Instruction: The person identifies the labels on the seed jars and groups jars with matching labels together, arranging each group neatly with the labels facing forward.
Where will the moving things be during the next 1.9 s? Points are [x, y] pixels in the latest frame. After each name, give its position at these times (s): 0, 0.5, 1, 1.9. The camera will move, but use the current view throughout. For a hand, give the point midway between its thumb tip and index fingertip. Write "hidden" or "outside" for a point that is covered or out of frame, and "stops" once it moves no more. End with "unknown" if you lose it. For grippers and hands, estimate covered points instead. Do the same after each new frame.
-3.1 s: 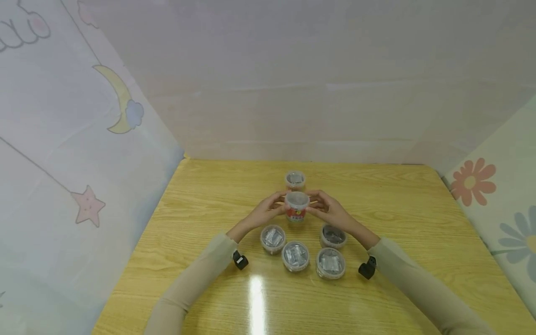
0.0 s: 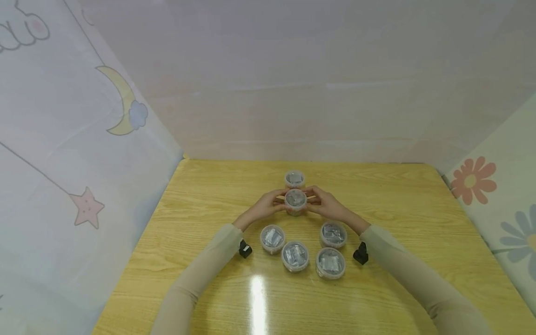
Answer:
left hand: [296, 199] [297, 199] [294, 197] [285, 203]

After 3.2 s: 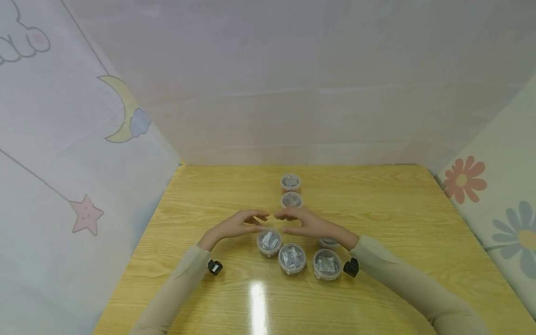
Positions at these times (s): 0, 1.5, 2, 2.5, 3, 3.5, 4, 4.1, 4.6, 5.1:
clear seed jar with red label: [269, 243] [269, 242] [269, 241] [269, 237] [271, 234] [275, 234] [280, 231] [281, 231] [285, 229] [288, 227]
left hand: [271, 223] [271, 240] [270, 239] [270, 234] [272, 232] [276, 231] [281, 229] [282, 229] [286, 227] [289, 224]
right hand: [284, 224] [281, 237] [281, 235] [281, 233] [282, 231] [287, 231] [290, 231] [291, 230] [295, 229] [298, 227]

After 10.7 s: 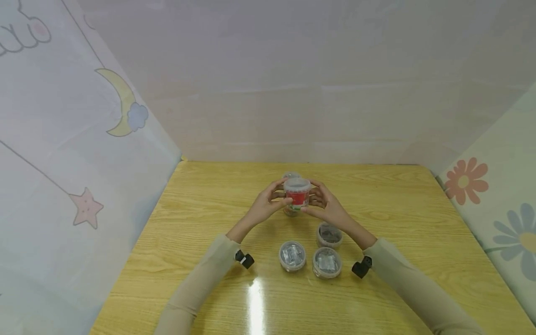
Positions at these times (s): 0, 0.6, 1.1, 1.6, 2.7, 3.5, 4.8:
clear seed jar with red label: [297, 194] [297, 192] [294, 193] [297, 192] [301, 189] [305, 190] [312, 192]
left hand: [295, 189] [299, 189] [297, 187] [298, 187] [298, 184] [302, 185] [310, 189]
right hand: [311, 194] [310, 194] [312, 194] [313, 191] [316, 189] [321, 186] [328, 190]

